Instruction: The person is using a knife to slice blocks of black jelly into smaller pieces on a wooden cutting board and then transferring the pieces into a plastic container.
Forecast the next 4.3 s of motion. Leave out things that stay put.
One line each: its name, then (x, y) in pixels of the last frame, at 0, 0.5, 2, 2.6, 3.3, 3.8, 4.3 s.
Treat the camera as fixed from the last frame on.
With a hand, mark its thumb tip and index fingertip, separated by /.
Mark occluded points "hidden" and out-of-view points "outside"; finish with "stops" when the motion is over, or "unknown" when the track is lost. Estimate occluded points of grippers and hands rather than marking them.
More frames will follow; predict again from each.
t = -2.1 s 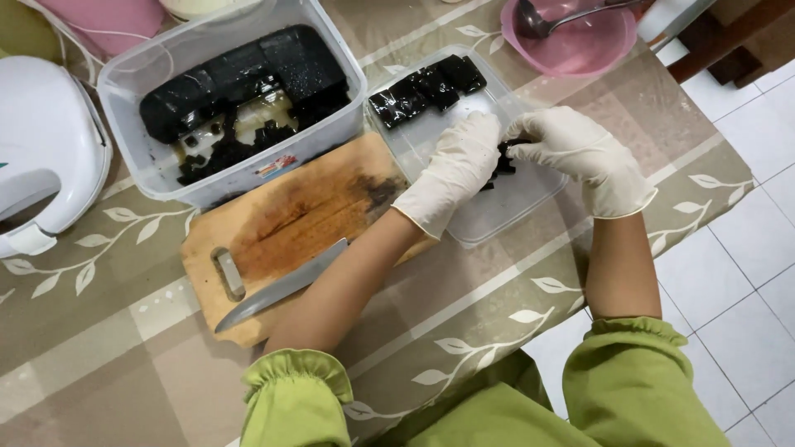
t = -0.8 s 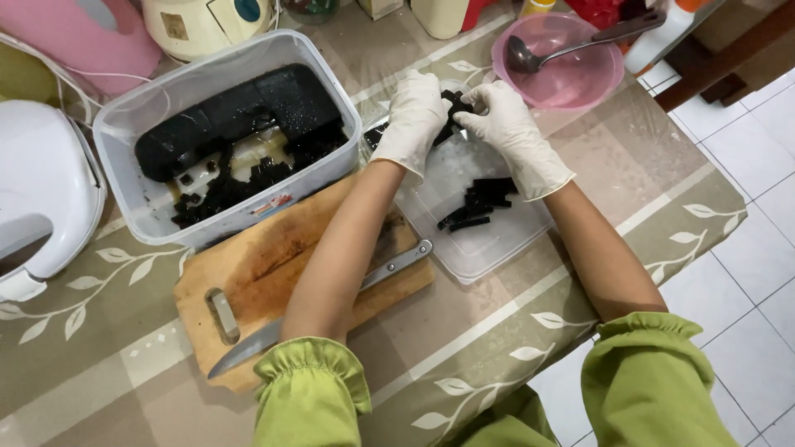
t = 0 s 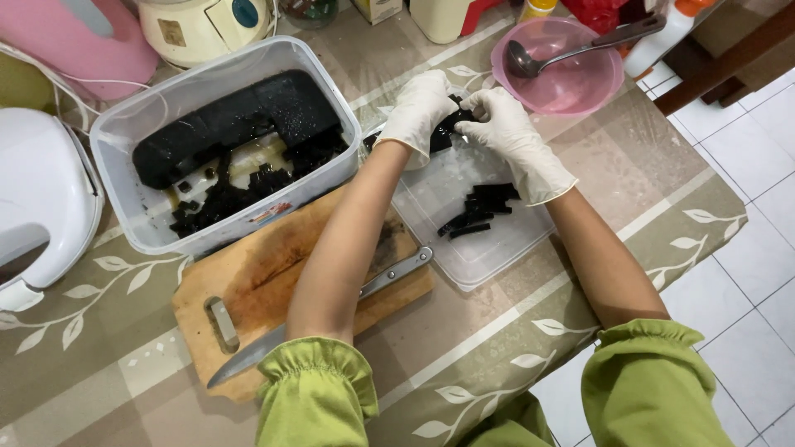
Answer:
steel kitchen knife: (348, 298) (348, 298) (348, 298) (348, 298) (348, 298) (340, 301) (336, 280)
black jelly slab: (455, 112) (455, 125) (288, 277) (280, 297) (272, 305) (264, 314) (264, 314)
left hand: (449, 109)/(445, 96) (453, 126)/(446, 116) (282, 296)/(275, 272) (288, 311)/(263, 288) (277, 310)/(258, 288) (252, 312)/(231, 290) (268, 311)/(244, 302)
right hand: (457, 128)/(463, 109) (455, 141)/(468, 136) (309, 255)/(314, 257) (320, 289)/(306, 258) (335, 298)/(319, 271) (364, 313)/(333, 295) (346, 294)/(332, 284)

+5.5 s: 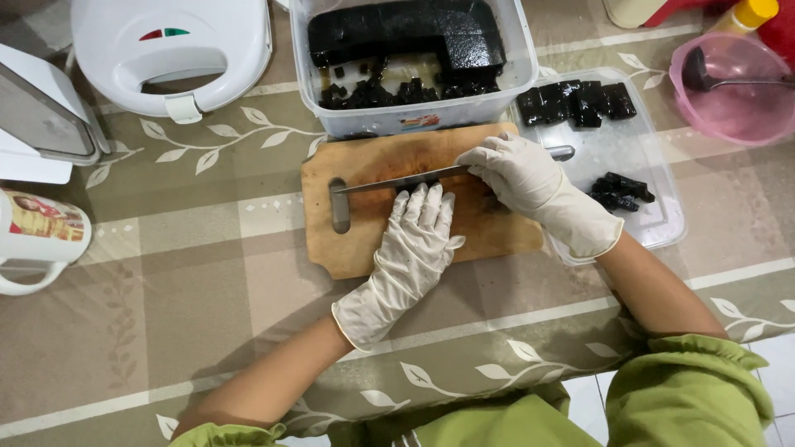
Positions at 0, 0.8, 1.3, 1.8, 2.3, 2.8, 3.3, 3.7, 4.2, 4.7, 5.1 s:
steel kitchen knife: (453, 171) (453, 172) (453, 172) (451, 174) (447, 173) (467, 171) (480, 170) (486, 165) (479, 177) (472, 179) (471, 181)
right hand: (476, 169)/(464, 163) (473, 171)/(465, 165) (474, 171)/(465, 165) (470, 173)/(464, 167) (465, 173)/(459, 169) (487, 172)/(475, 166) (494, 164)/(502, 163) (497, 152)/(511, 152) (494, 168)/(493, 164) (492, 177)/(478, 172) (495, 180)/(482, 176)

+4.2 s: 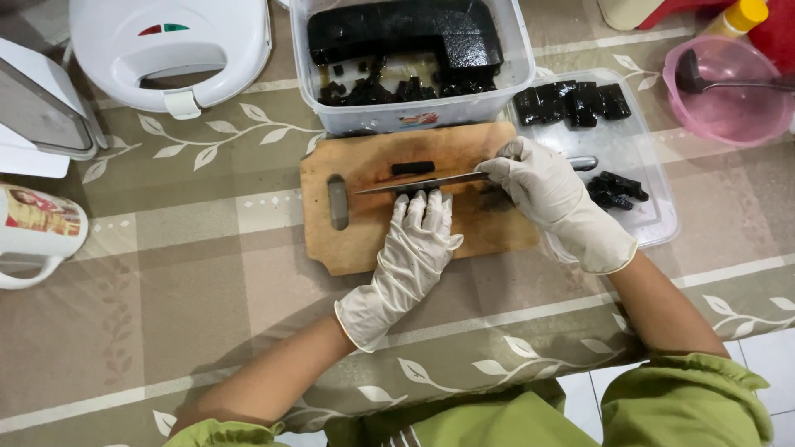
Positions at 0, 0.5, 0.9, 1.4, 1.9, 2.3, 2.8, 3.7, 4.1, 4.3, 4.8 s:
steel kitchen knife: (476, 176) (469, 178) (468, 180) (482, 174) (454, 216) (438, 220) stops
left hand: (459, 240)/(449, 197) (458, 239)/(448, 198) (459, 238)/(448, 197) (459, 238)/(451, 200) (408, 174)/(407, 157) (410, 172)/(408, 157) (416, 180)/(409, 166) (414, 184)/(406, 169) (414, 186)/(409, 170) (413, 187)/(409, 172) (407, 178)/(408, 165)
right hand: (490, 167)/(489, 163) (488, 176)/(475, 171) (492, 179)/(479, 175) (492, 163)/(503, 169) (466, 223)/(452, 210) (454, 225)/(432, 212) (447, 238)/(436, 221) (434, 186)/(433, 171) (429, 188)/(431, 169) (424, 187)/(428, 168) (433, 191)/(431, 171)

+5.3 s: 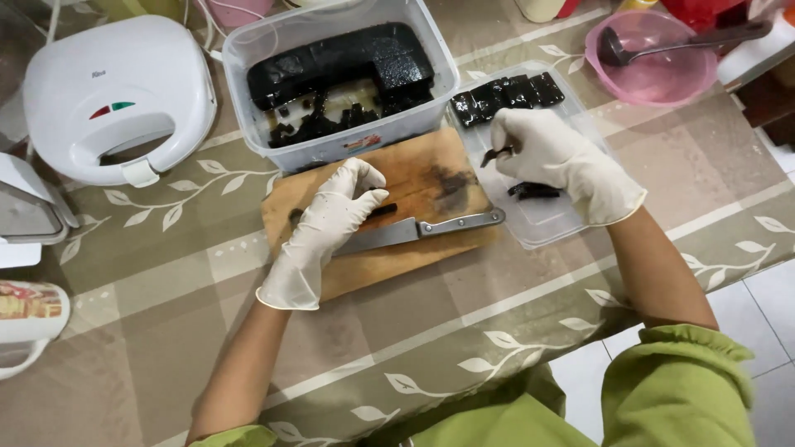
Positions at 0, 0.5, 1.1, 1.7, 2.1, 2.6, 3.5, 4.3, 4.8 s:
thin black jelly strip: (494, 154) (558, 147) (562, 155) (560, 158) (560, 158) (560, 158) (560, 158) hidden hidden
thin black jelly strip: (368, 190) (516, 152) (526, 173) hidden hidden hidden hidden hidden hidden
thin black jelly strip: (379, 211) (379, 211) (379, 211) (379, 211) (376, 214) (376, 209) (399, 193) (561, 156) (569, 154)
left hand: (384, 193)/(383, 183) (533, 162)/(529, 146) (515, 177)/(509, 170) (382, 198)/(374, 188) (365, 223)/(359, 209) (365, 214)/(353, 204) (391, 200)/(385, 191) (411, 206)/(406, 190) (472, 190)/(473, 177)
right hand: (503, 161)/(502, 144) (572, 156)/(561, 141) (576, 156)/(559, 145) (468, 185)/(455, 173) (389, 224)/(376, 205) (375, 221)/(377, 204) (396, 211)/(393, 192) (555, 170)/(553, 157) (569, 167)/(564, 154)

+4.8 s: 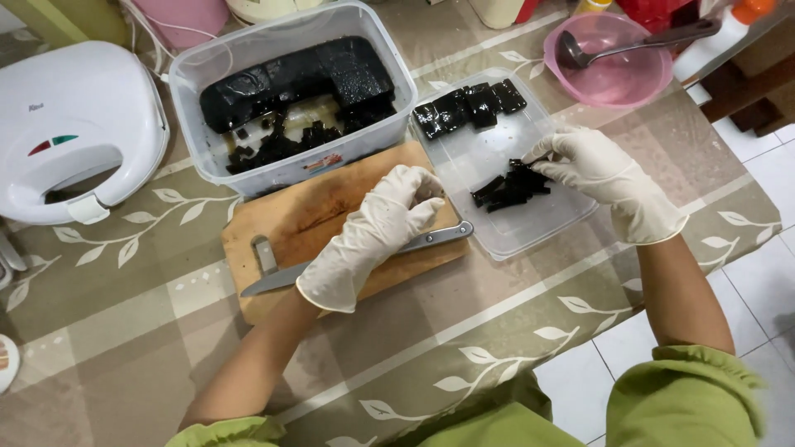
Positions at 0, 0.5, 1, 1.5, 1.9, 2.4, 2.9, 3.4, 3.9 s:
black jelly slab: (481, 110) (484, 105) (487, 102) (489, 109) (480, 132) (368, 210) (345, 212) (346, 204) (339, 212)
left hand: (437, 204)/(437, 191) (478, 123)/(475, 105) (487, 96)/(474, 85) (494, 99)/(485, 95) (481, 126)/(475, 123) (364, 206)/(361, 197) (342, 222)/(337, 211) (333, 215)/(328, 205) (329, 220)/(319, 211)
right hand: (533, 175)/(527, 162) (482, 125)/(495, 106) (477, 123)/(491, 95) (479, 125)/(491, 97) (484, 146)/(492, 135) (383, 213)/(378, 201) (360, 228)/(346, 209) (357, 215)/(350, 197) (362, 210)/(368, 201)

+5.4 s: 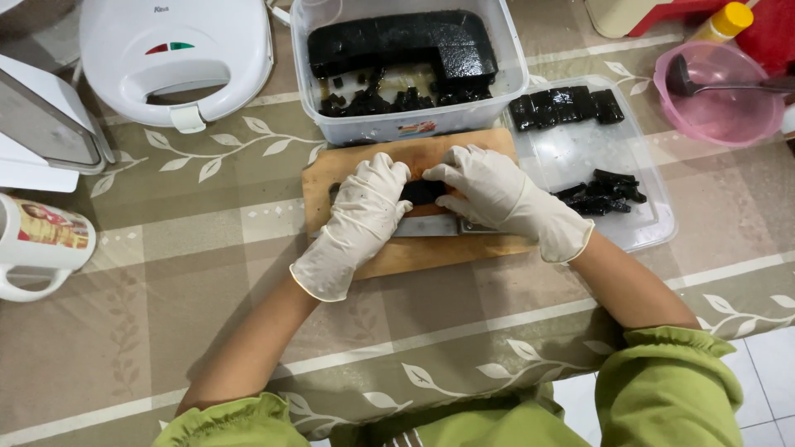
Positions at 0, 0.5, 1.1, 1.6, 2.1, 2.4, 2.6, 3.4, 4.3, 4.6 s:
steel kitchen knife: (439, 225) (439, 225) (439, 225) (440, 224) (449, 208) (469, 165) (466, 172) stops
left hand: (408, 206)/(402, 181) (402, 207)/(396, 185) (402, 202)/(390, 180) (376, 211)/(392, 189) (430, 237)/(424, 227) (473, 252)/(468, 195) (469, 247)/(458, 189) (471, 244)/(462, 198) stops
right hand: (442, 205)/(435, 177) (452, 203)/(448, 177) (465, 245)/(451, 212) (466, 239)/(451, 210) (472, 219)/(455, 203) (486, 171)/(478, 161) (490, 167)/(479, 162) (498, 170)/(476, 167) (493, 180)/(476, 174) (492, 178)/(472, 172)

